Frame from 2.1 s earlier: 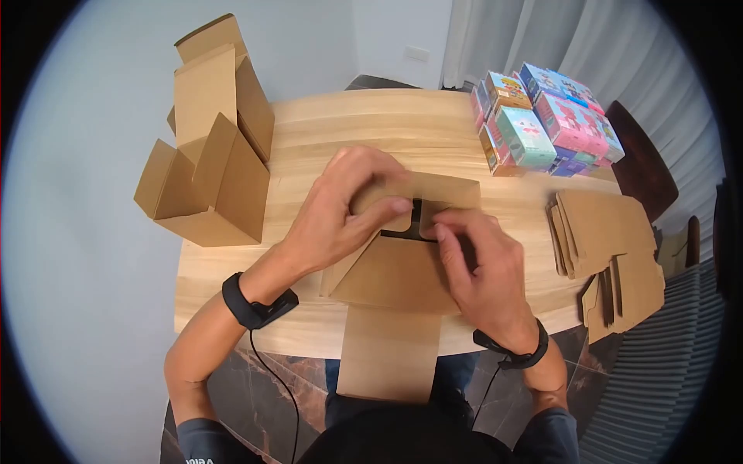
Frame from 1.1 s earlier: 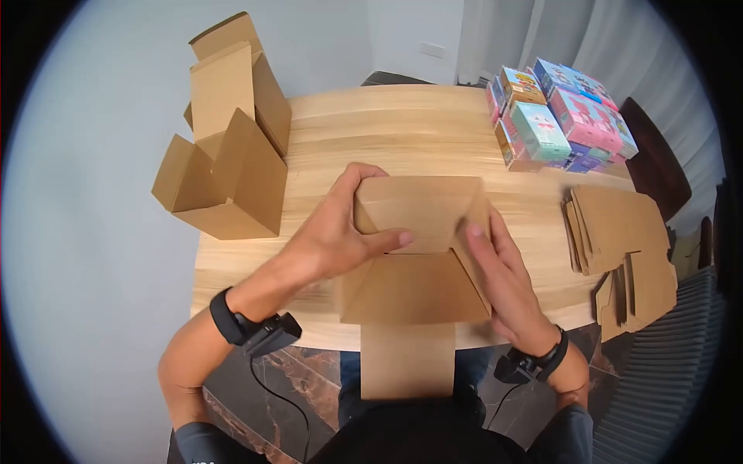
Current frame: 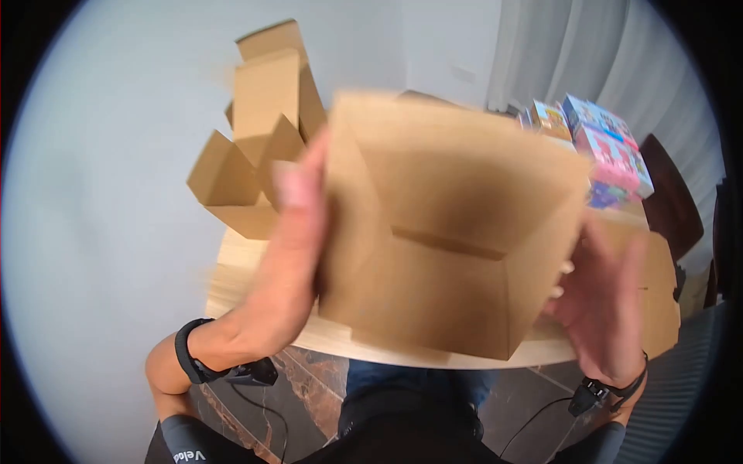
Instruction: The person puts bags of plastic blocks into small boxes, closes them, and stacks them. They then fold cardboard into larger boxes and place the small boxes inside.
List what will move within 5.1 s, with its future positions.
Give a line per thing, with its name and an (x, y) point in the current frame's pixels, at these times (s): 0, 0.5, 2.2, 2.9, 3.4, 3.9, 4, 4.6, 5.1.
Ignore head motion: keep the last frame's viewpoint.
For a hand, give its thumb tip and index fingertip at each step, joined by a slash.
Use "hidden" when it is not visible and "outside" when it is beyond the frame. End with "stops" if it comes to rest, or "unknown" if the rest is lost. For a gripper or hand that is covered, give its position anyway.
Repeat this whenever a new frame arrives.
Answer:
brown cardboard box with hinged lid: (441, 226) (407, 269) (220, 263) stops
smaller brown cardboard box with hinged lid: hidden hidden (640, 275) (670, 301) (564, 236) (487, 263) (488, 267) (519, 185) (491, 168)
left hand: (289, 163)/(344, 133) (346, 317)/(316, 248) (268, 370)/(209, 329) (447, 359)/(475, 329) (499, 229)/outside (442, 273)/(411, 271) (444, 287)/(417, 259) (444, 201)/(430, 164) (422, 296)/(429, 265)
right hand: (632, 225)/(550, 202) (511, 312)/(508, 259) (612, 324)/(635, 306) (707, 323)/(713, 294) (694, 252)/(677, 230) (587, 256)/(568, 230) (587, 248)/(567, 227) unknown

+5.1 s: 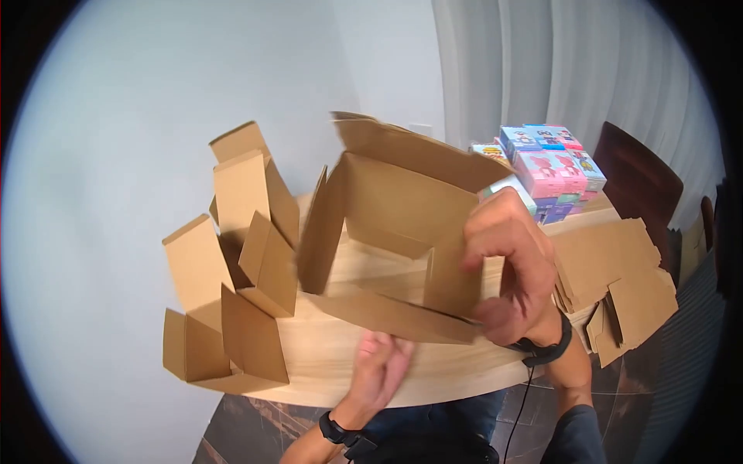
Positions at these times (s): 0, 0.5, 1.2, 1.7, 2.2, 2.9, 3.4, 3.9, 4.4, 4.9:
smaller brown cardboard box with hinged lid: (395, 232) (404, 318) (422, 311) (409, 297) (408, 300) (407, 300) (410, 302) (406, 245) (404, 307) (382, 268)
left hand: (380, 340)/(384, 315) (254, 336)/(315, 320) (321, 249)/(372, 274) (341, 254)/(369, 286) (369, 262)/(376, 277) (388, 293)/(387, 252) (396, 289)/(386, 235) (367, 337)/(307, 268) (367, 361)/(346, 321) (360, 342)/(353, 319)
right hand: (465, 293)/(476, 250) (533, 256)/(509, 307) (525, 226)/(468, 262) (490, 230)/(459, 275) (402, 274)/(412, 271) (422, 300)/(421, 285) (428, 295)/(436, 283) (528, 279)/(480, 256) (453, 316)/(463, 270) (449, 265)/(453, 202)

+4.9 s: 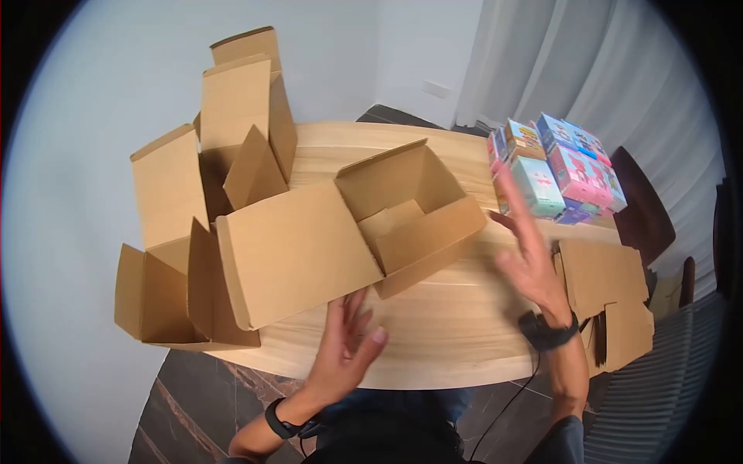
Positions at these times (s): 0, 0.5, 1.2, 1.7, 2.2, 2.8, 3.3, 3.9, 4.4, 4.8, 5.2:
smaller brown cardboard box with hinged lid: (395, 226) (444, 219) (324, 120) (319, 125) stops
larger brown cardboard box with hinged lid: (607, 292) (607, 292) (607, 292) (607, 292) (607, 292) (604, 295) (663, 281) (435, 299) (484, 271) (420, 284) (371, 246)
left hand: (367, 319)/(357, 285) (366, 184)/(359, 200) (375, 250)/(381, 248) (376, 255)/(383, 252) (378, 256)/(385, 253) (376, 257)/(382, 253) (391, 269)/(391, 257) outside/(344, 281) (408, 370)/(386, 343) (429, 323)/(415, 313) (426, 355)/(389, 344)
right hand: (500, 249)/(516, 177) (483, 309)/(473, 281) (292, 133)/(293, 133) (512, 309)/(533, 282) (614, 347)/(634, 323) (614, 324)/(621, 304) unknown

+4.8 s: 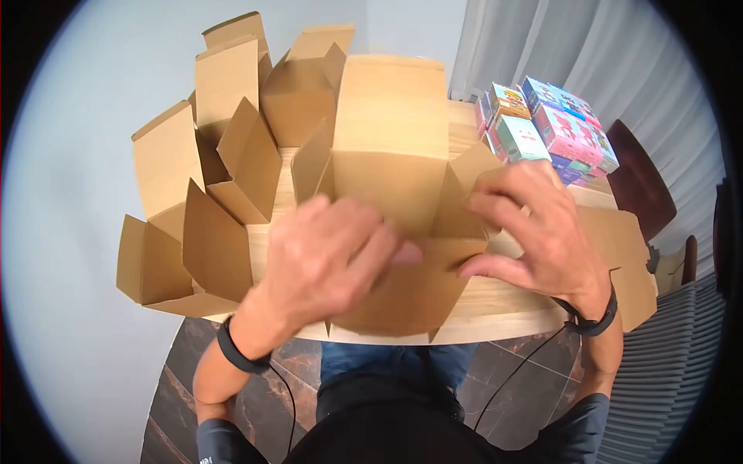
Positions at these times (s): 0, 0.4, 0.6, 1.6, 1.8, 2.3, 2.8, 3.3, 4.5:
larger brown cardboard box with hinged lid: (395, 220) (341, 180) (354, 184) (409, 156) (481, 191) (426, 204) (411, 230) (382, 247) (375, 267)
left hand: (401, 252)/(383, 237) (398, 281)/(358, 266) (397, 262)/(357, 251) (160, 61)/(209, 50) (357, 61)/(332, 51) (393, 97)/(398, 102) (342, 139)/(347, 122) (261, 191)/(307, 247) (321, 230)/(335, 270)
right hand: (475, 290)/(485, 221) (471, 300)/(463, 214) (487, 311)/(466, 212) (419, 282)/(410, 270) (412, 307)/(401, 297) (562, 342)/(601, 259) (436, 291)/(450, 196) (425, 328)/(450, 231) (431, 289)/(417, 244)

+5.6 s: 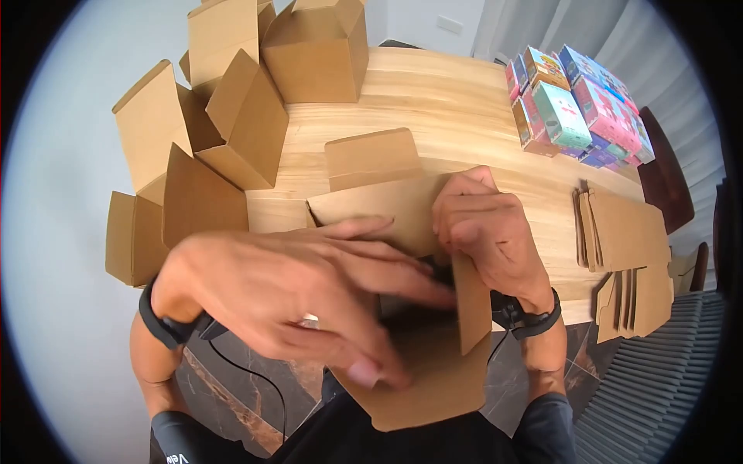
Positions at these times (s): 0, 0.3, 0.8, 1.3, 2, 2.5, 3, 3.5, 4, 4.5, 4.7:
larger brown cardboard box with hinged lid: (406, 290) (393, 264) (398, 245) (396, 242) (453, 191) (429, 241) (411, 252) (460, 240) (474, 71) (124, 159) (125, 162)
left hand: (353, 367)/(372, 360) (369, 275)/(393, 215) (353, 258)/(372, 178) (383, 271)/(376, 161) (379, 313)/(303, 189) (253, 266)/(291, 192) (332, 202)/(347, 155) unknown
right hand: (435, 236)/(444, 246) (411, 224)/(423, 212) (433, 317)/(442, 279) (424, 294)/(434, 256) (590, 313)/(547, 227) (534, 313)/(536, 227) (581, 316)/(568, 258) (537, 218)/(536, 217) (635, 156)/(613, 129) (114, 119)/(125, 73) (66, 130)/(73, 108)

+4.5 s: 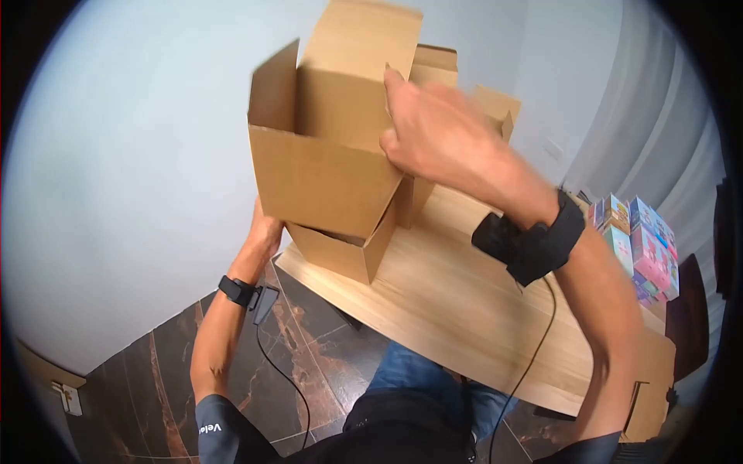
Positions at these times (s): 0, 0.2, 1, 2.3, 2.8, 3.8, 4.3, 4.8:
brown cardboard box with hinged lid: (342, 247) (342, 247) (342, 247) (342, 247) (342, 247) (342, 247) (342, 247) (376, 265)
smaller brown cardboard box with hinged lid: (493, 113) (493, 113) (493, 113) (493, 113) (493, 113) (484, 147) (499, 163) (499, 163)
larger brown cardboard box with hinged lid: (331, 145) (351, 152) (302, 136) (317, 163) (317, 163) (317, 163) (317, 163) (302, 227)
left hand: (289, 186)/(289, 177) (238, 175)/(251, 150) (225, 184)/(240, 164) (468, 333)/(483, 318) (470, 335)/(485, 317) (467, 335)/(484, 309) (213, 209)/(236, 196) (260, 290)/(267, 274)
right hand: (397, 126)/(404, 99) (390, 107)/(393, 96) (335, 154)/(329, 191) (629, 410)/(652, 394) (644, 385)/(650, 376) (495, 162)/(504, 159) (412, 186)/(420, 168) (404, 261)/(424, 221)

